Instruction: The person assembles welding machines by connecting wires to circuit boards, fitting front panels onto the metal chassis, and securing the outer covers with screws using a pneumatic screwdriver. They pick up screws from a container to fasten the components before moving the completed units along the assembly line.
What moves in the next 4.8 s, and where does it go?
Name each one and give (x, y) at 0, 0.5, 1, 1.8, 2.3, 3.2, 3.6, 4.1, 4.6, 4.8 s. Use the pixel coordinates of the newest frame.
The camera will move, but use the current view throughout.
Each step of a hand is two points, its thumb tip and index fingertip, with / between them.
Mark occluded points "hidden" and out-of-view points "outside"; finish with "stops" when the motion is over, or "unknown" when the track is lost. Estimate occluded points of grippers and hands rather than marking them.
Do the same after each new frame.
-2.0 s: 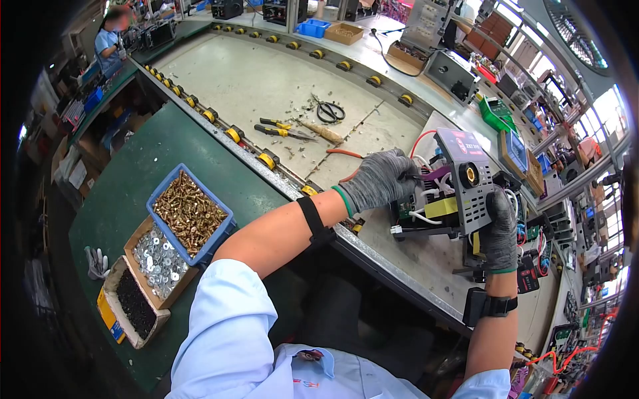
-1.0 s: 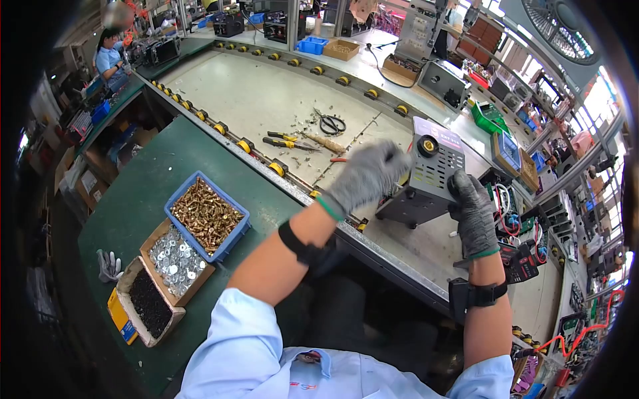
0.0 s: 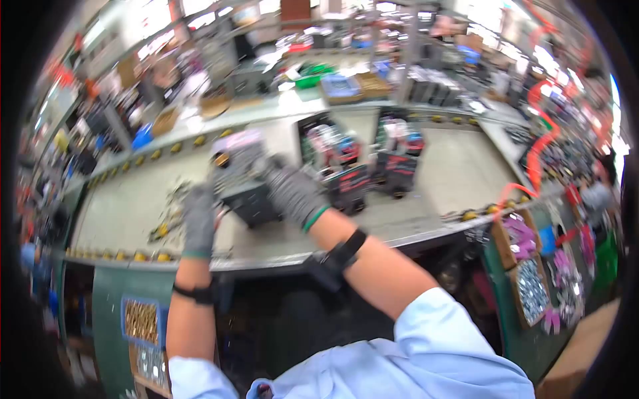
grey welding machine: (334, 162) (334, 162) (329, 159) (338, 184) (333, 152) (340, 165) (338, 157) (331, 151) (327, 151) (312, 150)
left hand: (207, 184)/(214, 183) (312, 192)/(310, 193) (335, 224)/(321, 205) (331, 243)/(323, 232) (324, 157)/(315, 159) (363, 205)/(333, 189) (344, 184)/(330, 184) (320, 167)/(317, 168) (314, 161)/(313, 167) (297, 160)/(295, 160)
right hand: (257, 164)/(262, 166) (387, 192)/(381, 180) (367, 192)/(361, 180) (370, 210)/(364, 218) (361, 141)/(358, 147) (387, 147)/(381, 148) (376, 142)/(367, 145) (350, 136)/(345, 144) (345, 134)/(342, 146) (331, 129)/(327, 141)

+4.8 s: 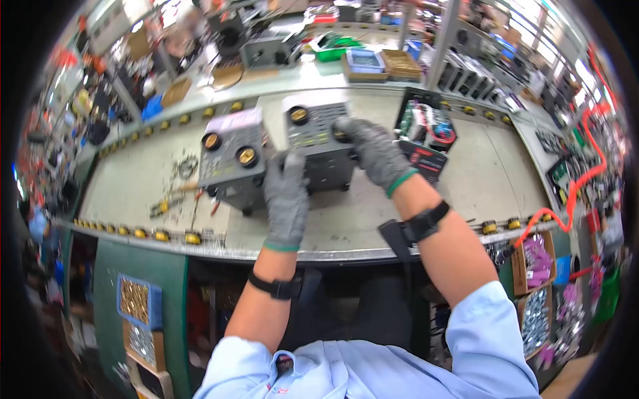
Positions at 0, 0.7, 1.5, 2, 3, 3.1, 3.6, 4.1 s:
grey welding machine: (424, 135) (424, 139) (437, 145) (440, 146) (423, 161) (421, 161) (430, 163) (433, 163)
left hand: (296, 154)/(297, 152) (411, 188)/(404, 178) (422, 137)/(408, 150) (426, 153)/(413, 161) (446, 195)/(430, 190) (446, 197)/(430, 191) (405, 182)/(399, 178) (405, 178)/(390, 168)
right hand: (341, 119)/(337, 132) (435, 172)/(435, 167) (475, 135)/(464, 142) (466, 137)/(458, 143) (482, 158)/(472, 153) (478, 157)/(467, 151) (485, 157)/(470, 152) (485, 154)/(467, 150)

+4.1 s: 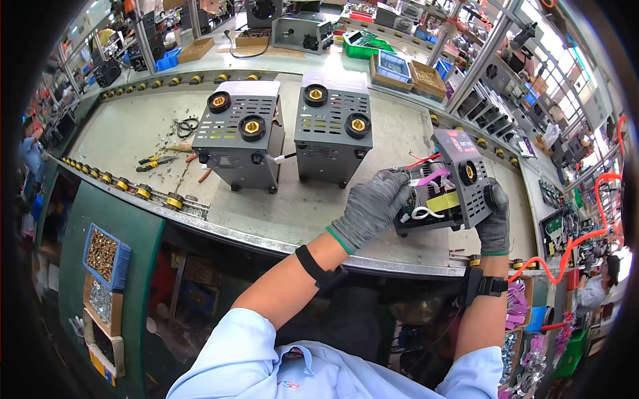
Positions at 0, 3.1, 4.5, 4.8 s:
grey welding machine: (444, 185) (420, 169) stops
left hand: (414, 193)/(401, 179) (82, 334)/(87, 334) (363, 204)/(372, 216) (362, 201)/(367, 215)
right hand: (497, 190)/(479, 180) (439, 282)/(446, 257) (402, 335)/(388, 326) (399, 338)/(388, 327)

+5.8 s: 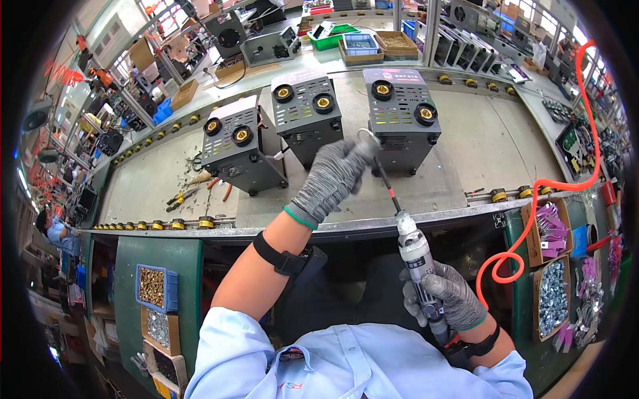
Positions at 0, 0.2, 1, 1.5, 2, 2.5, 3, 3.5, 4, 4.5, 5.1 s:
silver pneumatic screwdriver: (418, 261) (427, 260) (449, 270) (416, 280) (390, 293) (331, 268) (339, 254) (331, 249) (317, 258) (280, 294) (340, 291)
left hand: (374, 145)/(367, 165) (377, 128)/(372, 137) (363, 146)/(365, 156) (341, 181)/(346, 190) (294, 208)/(302, 211) (231, 244)/(240, 242) (238, 309)/(250, 311) (246, 299)/(258, 308) (242, 287)/(255, 295) (245, 288)/(254, 290) (256, 245)/(270, 245)
right hand: (431, 280)/(408, 280) (435, 280)/(413, 274) (457, 285)/(438, 283) (422, 299)/(412, 297) (398, 314)/(398, 301) (333, 275)/(337, 268) (335, 271)/(341, 274) (353, 274)/(358, 276) (327, 267)/(331, 270) (295, 313)/(297, 294) (372, 329)/(362, 298)

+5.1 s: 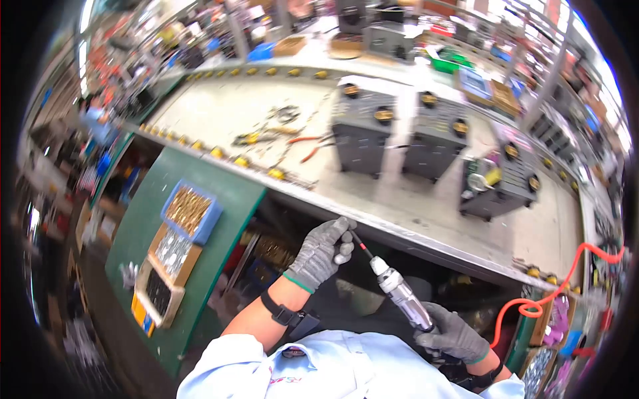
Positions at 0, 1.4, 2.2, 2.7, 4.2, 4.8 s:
silver pneumatic screwdriver: (401, 294) (464, 304) (474, 300) (497, 301) (506, 293) (504, 288)
left hand: (343, 220)/(354, 226) (459, 194)/(459, 211) (486, 200)/(469, 213) (501, 179)/(488, 191) (512, 182)/(499, 190) (510, 178)/(500, 183)
right hand: (418, 338)/(414, 308) (467, 325)/(455, 307) (478, 320)/(463, 302) (506, 323)/(477, 307) (519, 301)/(487, 296) (520, 295)/(484, 290)

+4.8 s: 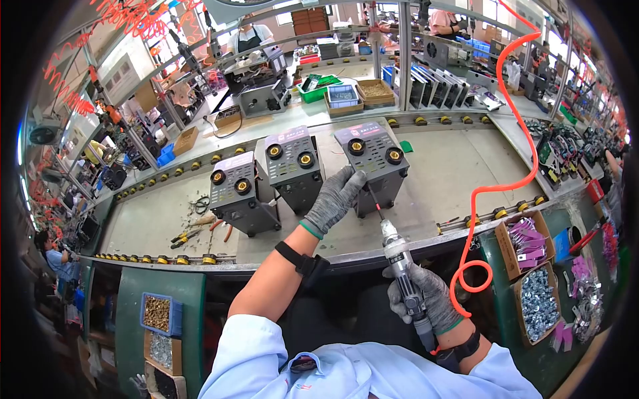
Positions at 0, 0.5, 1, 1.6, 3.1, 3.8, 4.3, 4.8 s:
silver pneumatic screwdriver: (401, 265) (397, 267) (410, 290) (418, 294) (426, 283) (439, 244) (439, 235) (439, 232)
left hand: (363, 173)/(365, 180) (341, 197)/(343, 203) (357, 224)/(361, 216) (378, 214)/(381, 219) (391, 193)/(394, 206) (411, 132)/(393, 135) (405, 136)/(389, 139) (402, 136)/(390, 139)
right hand: (418, 265)/(388, 276) (402, 278)/(389, 275) (421, 296)/(407, 302) (428, 304)/(413, 306) (438, 292)/(415, 294) (451, 248)/(430, 254) (455, 235)/(429, 247) (460, 227)/(429, 244)

